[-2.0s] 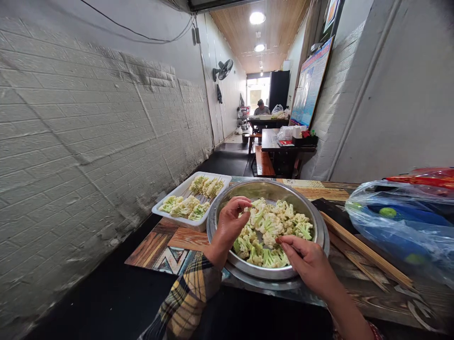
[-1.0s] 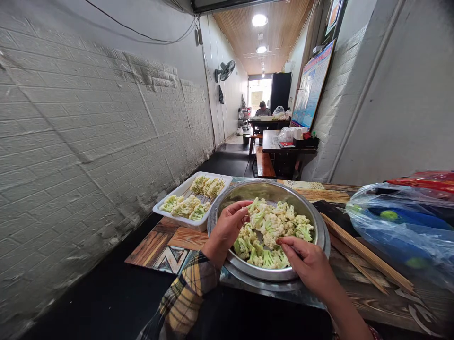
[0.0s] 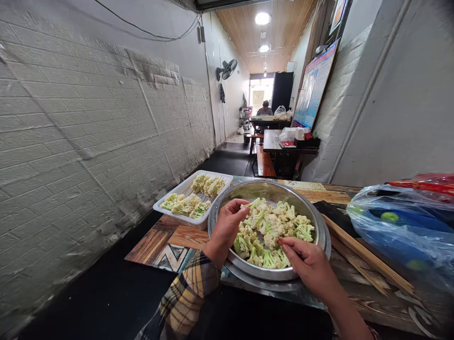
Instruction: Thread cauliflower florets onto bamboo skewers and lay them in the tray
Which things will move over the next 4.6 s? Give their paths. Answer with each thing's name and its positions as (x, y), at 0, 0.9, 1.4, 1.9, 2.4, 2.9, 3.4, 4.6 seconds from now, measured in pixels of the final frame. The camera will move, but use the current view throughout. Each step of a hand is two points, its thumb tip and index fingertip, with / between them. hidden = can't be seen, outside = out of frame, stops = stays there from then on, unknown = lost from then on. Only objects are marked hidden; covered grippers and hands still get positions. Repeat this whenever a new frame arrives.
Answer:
cauliflower floret: (246, 207) (247, 209) (249, 209) (249, 211) (250, 212) (250, 213) (250, 213) (247, 220)
left hand: (251, 209)/(250, 206) (252, 210)/(251, 207) (254, 210)/(253, 209) (257, 212)/(256, 211) (255, 212)/(256, 212) (256, 212)/(257, 213) (257, 213)/(257, 214) (255, 210)/(254, 217)

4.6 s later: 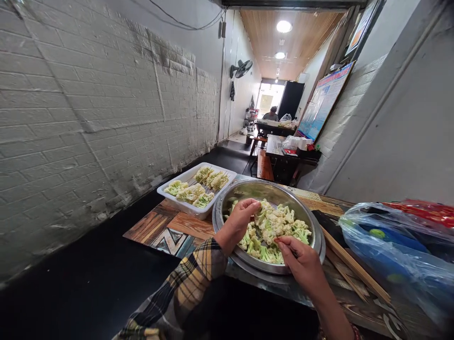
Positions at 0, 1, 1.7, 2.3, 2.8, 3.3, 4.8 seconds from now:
bamboo skewer loaded with cauliflower: (270, 225) (269, 225) (270, 213) (268, 216) (268, 208) (267, 205) (279, 231)
cauliflower floret: (254, 213) (257, 209) (262, 199) hidden hidden hidden hidden
left hand: (263, 205)/(260, 212) (262, 206)/(261, 215) (262, 206)/(258, 189) (258, 218)/(257, 218) (258, 213)/(252, 221) (258, 216)/(254, 222) (264, 223)/(259, 230)
right hand: (281, 244)/(274, 245) (277, 238)/(276, 248) (274, 223)/(271, 232) (284, 225)/(283, 230) (301, 191)/(296, 191) (282, 200)/(276, 202) (294, 244)/(291, 252)

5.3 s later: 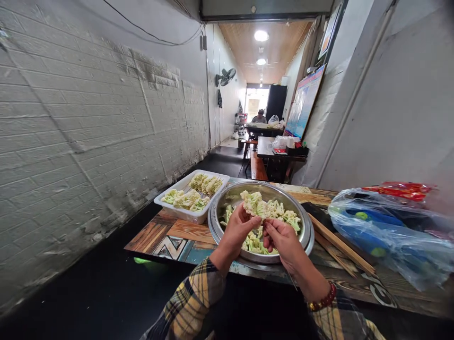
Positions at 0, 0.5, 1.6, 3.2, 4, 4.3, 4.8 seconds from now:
bamboo skewer loaded with cauliflower: (258, 207) (257, 212) (237, 181) (198, 183) (199, 178) stops
left hand: (262, 218)/(258, 204) (251, 211)/(253, 202) (183, 209)/(177, 199) (183, 204)/(179, 195) (184, 203)/(181, 194) (186, 203)/(181, 194) (193, 194)/(187, 184)
right hand: (263, 223)/(262, 231) (260, 230)/(258, 240) (252, 198)/(251, 195) (195, 182)/(189, 184) (198, 194)/(186, 190) (209, 179)/(202, 174) (284, 204)/(281, 192)

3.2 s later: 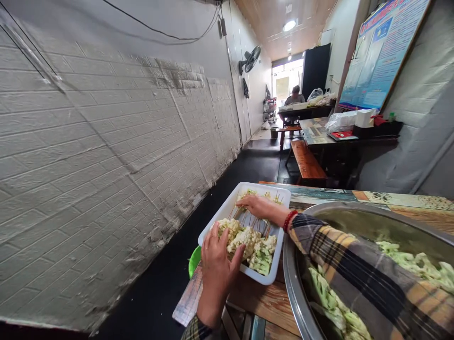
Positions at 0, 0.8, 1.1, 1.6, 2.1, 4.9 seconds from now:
left hand: (238, 246)/(229, 229) (240, 245)/(231, 227) (242, 244)/(231, 227) (253, 237)/(239, 215) (353, 279)/(325, 243) unknown
right hand: (247, 203)/(237, 206) (253, 221)/(235, 214) (272, 205)/(257, 195) outside unknown

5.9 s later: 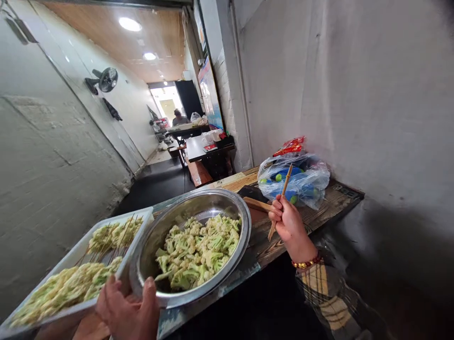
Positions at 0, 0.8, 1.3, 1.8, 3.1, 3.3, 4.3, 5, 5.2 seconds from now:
small bunch of bamboo skewers: (281, 201) (239, 240) (238, 242) (261, 223) (272, 234) stops
single bamboo skewer: hidden hidden hidden (231, 269) (200, 253) (235, 254) (230, 244) (214, 253) (214, 254)
cauliflower floret: hidden hidden hidden hidden hidden hidden (176, 246) (188, 247) (189, 249)
right hand: (279, 195)/(275, 201) (231, 249)/(232, 245) (227, 259)/(229, 256) (260, 219)/(259, 214) (220, 253)/(208, 252) (219, 232)/(215, 234) (220, 232)/(218, 233) (196, 240)/(198, 242) (196, 243)/(198, 244)

